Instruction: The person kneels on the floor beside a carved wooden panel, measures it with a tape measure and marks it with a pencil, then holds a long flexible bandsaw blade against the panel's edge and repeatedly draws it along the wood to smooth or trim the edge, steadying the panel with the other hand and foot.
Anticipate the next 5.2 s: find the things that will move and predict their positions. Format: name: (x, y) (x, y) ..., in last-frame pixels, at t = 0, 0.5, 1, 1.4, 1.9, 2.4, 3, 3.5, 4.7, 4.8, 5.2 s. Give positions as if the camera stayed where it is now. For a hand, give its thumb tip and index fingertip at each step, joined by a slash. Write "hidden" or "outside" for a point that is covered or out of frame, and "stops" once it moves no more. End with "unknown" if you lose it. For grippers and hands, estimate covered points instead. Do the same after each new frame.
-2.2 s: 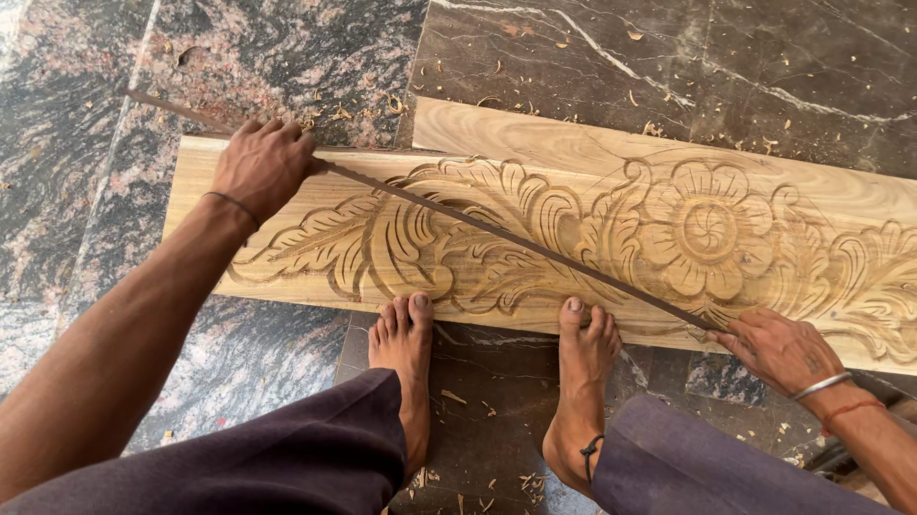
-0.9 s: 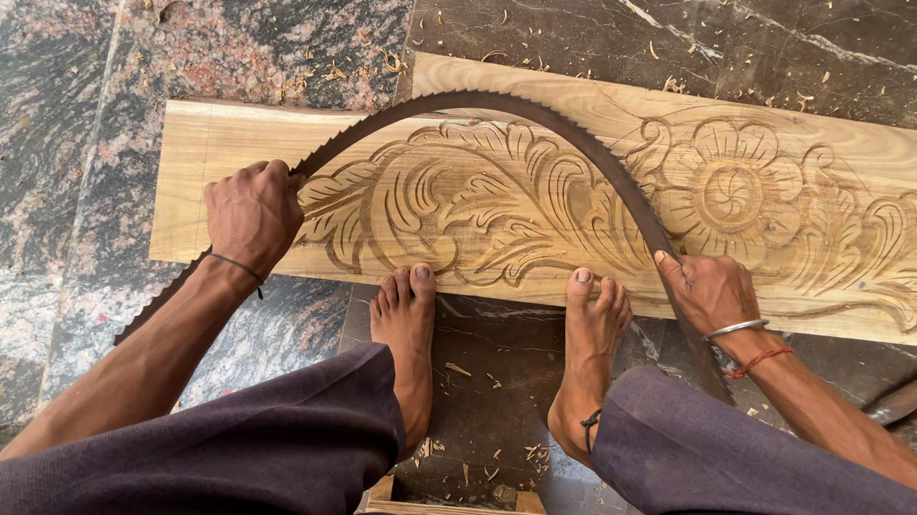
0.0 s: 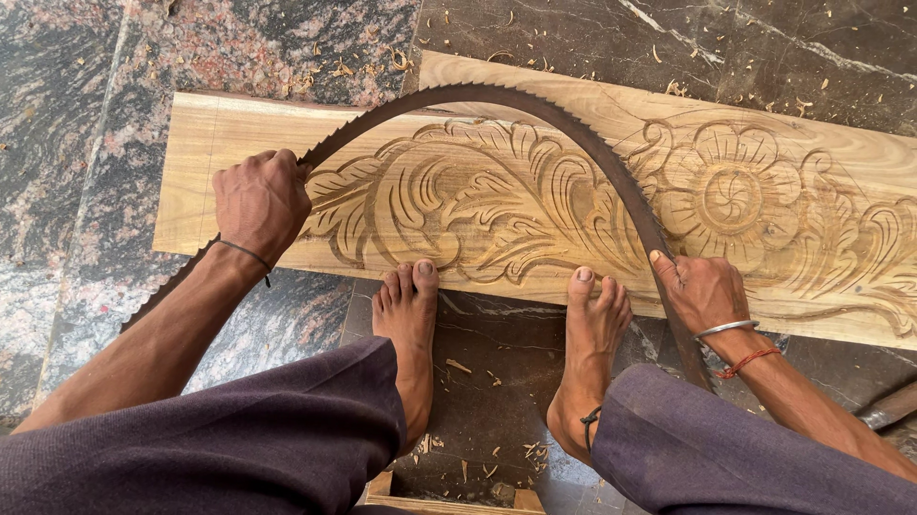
long toothed bandsaw blade: (523, 102) (524, 103) (521, 100) (518, 96) (503, 100) (508, 107) (508, 109) (512, 106) (508, 105) stops
left hand: (301, 167)/(293, 185) (299, 165)/(288, 189) (303, 159)/(288, 184) (304, 162)/(295, 178) (297, 185)/(296, 196) (298, 191)/(300, 199) (296, 198)/(295, 197) (300, 186)/(298, 196) (302, 184)/(299, 189) (300, 185)/(299, 190) (299, 195)/(295, 188)
right hand: (650, 252)/(679, 287) (648, 255)/(675, 291) (645, 257)/(670, 289) (643, 256)/(668, 287) (632, 251)/(664, 279) (633, 248)/(663, 282) (636, 250)/(663, 279) (637, 245)/(662, 269) (636, 257)/(685, 275) (636, 257)/(685, 274) (631, 262)/(679, 278)

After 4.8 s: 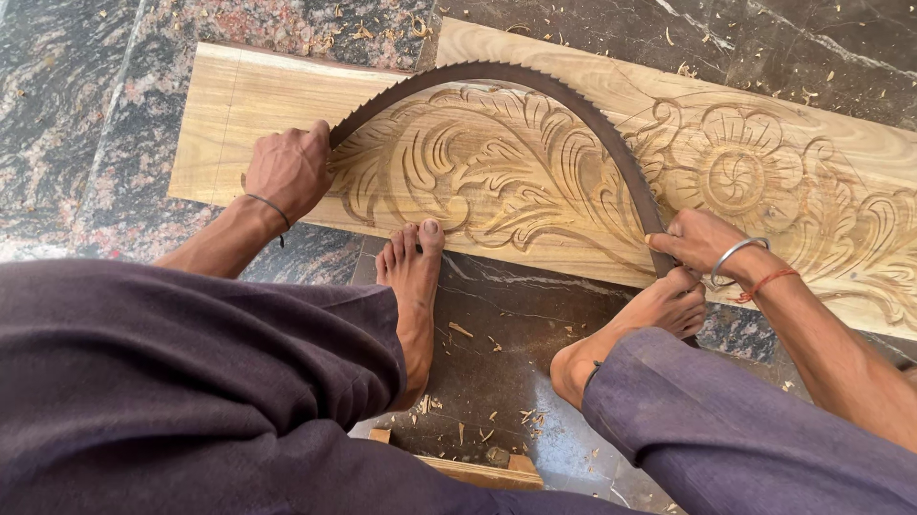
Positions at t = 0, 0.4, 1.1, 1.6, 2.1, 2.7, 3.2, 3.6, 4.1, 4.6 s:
left hand: (319, 144)/(317, 148) (316, 154)/(313, 147) (305, 146)/(306, 153) (312, 145)/(308, 155) (322, 141)/(318, 139) (349, 129)/(350, 136) (345, 136)/(345, 134) (339, 136)/(340, 147) (339, 146)/(337, 141) (339, 154)/(335, 142)
right hand: (641, 239)/(688, 257) (636, 242)/(681, 261) (654, 252)/(670, 246) (697, 229)/(729, 206) (634, 200)/(670, 229) (623, 184)/(664, 215) (618, 180)/(658, 220) (619, 190)/(659, 230) (617, 192)/(656, 230) (615, 192)/(651, 231)

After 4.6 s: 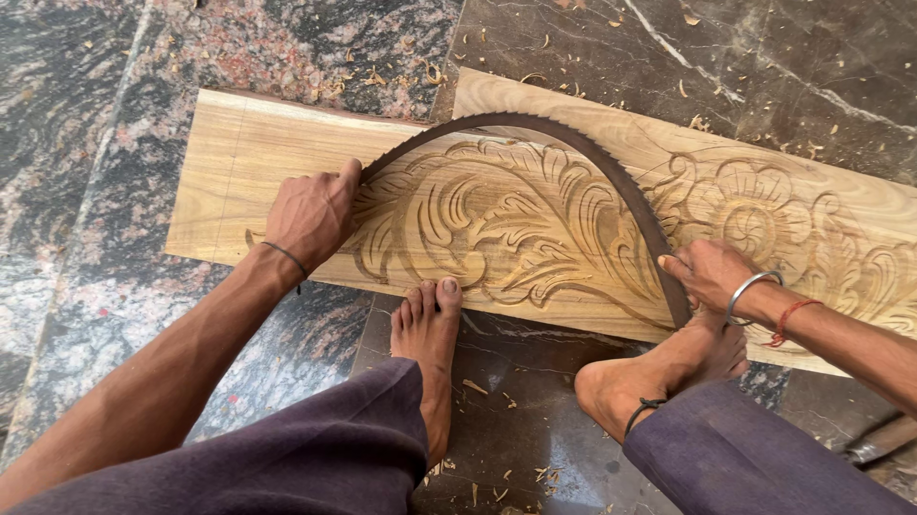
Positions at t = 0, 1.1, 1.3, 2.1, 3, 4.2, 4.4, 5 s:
left hand: (346, 197)/(342, 186) (332, 197)/(335, 205) (328, 198)/(331, 206) (326, 205)/(332, 206) (338, 199)/(339, 203) (339, 205)/(340, 207) (338, 207)/(340, 206) (349, 199)/(361, 177)
right hand: (634, 247)/(670, 286) (616, 246)/(658, 282) (617, 246)/(657, 283) (616, 247)/(662, 293) (617, 247)/(661, 294) (617, 238)/(659, 286) stops

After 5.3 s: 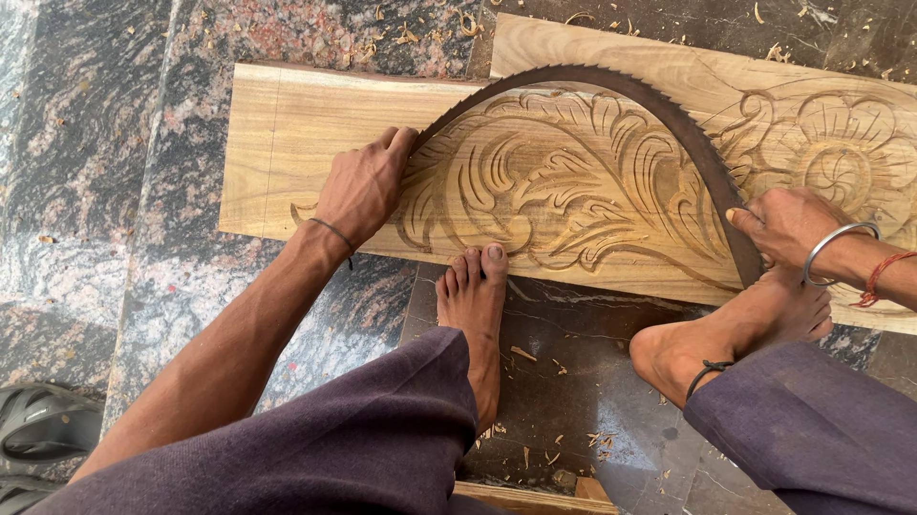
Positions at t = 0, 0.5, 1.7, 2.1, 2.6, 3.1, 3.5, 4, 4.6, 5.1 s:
right hand: (679, 192)/(730, 242) (688, 195)/(734, 239) (694, 201)/(738, 242) (695, 203)/(736, 242) (699, 206)/(746, 251) (705, 209)/(752, 257) (703, 204)/(743, 237) (711, 199)/(750, 235) (716, 201)/(758, 238) (715, 202)/(751, 232)

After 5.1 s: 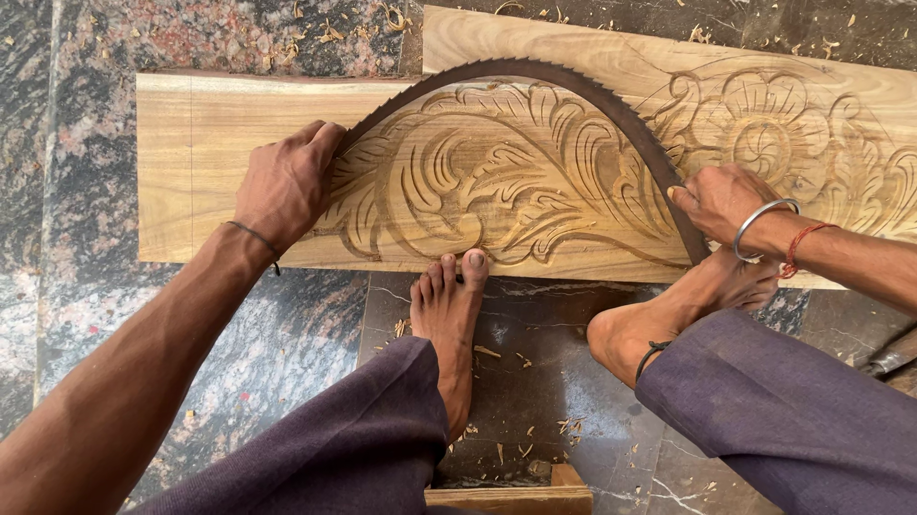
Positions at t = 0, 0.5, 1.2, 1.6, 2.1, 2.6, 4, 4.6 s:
long toothed bandsaw blade: (547, 72) (545, 70) (549, 70) (550, 71) (545, 73) (550, 73) (565, 80) (559, 82)
right hand: (650, 182)/(685, 207) (647, 179)/(684, 207) (649, 184)/(685, 208) (648, 191)/(684, 209) (631, 195)/(687, 212) (629, 201)/(684, 214) (489, 74)/(470, 49) (454, 65)/(446, 54)

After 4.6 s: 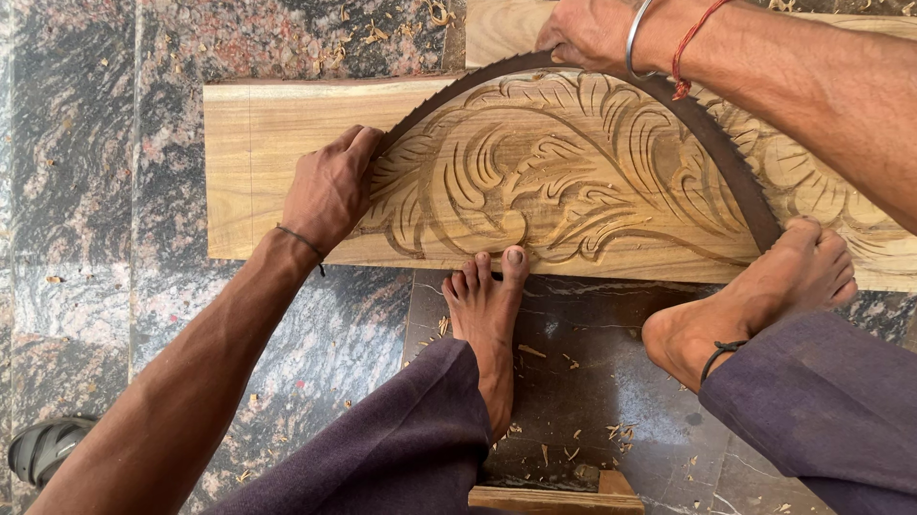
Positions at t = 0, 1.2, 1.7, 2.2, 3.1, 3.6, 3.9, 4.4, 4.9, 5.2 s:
green pencil: hidden hidden hidden hidden (459, 121) (392, 154) (423, 128) (430, 119) (484, 84) (546, 67)

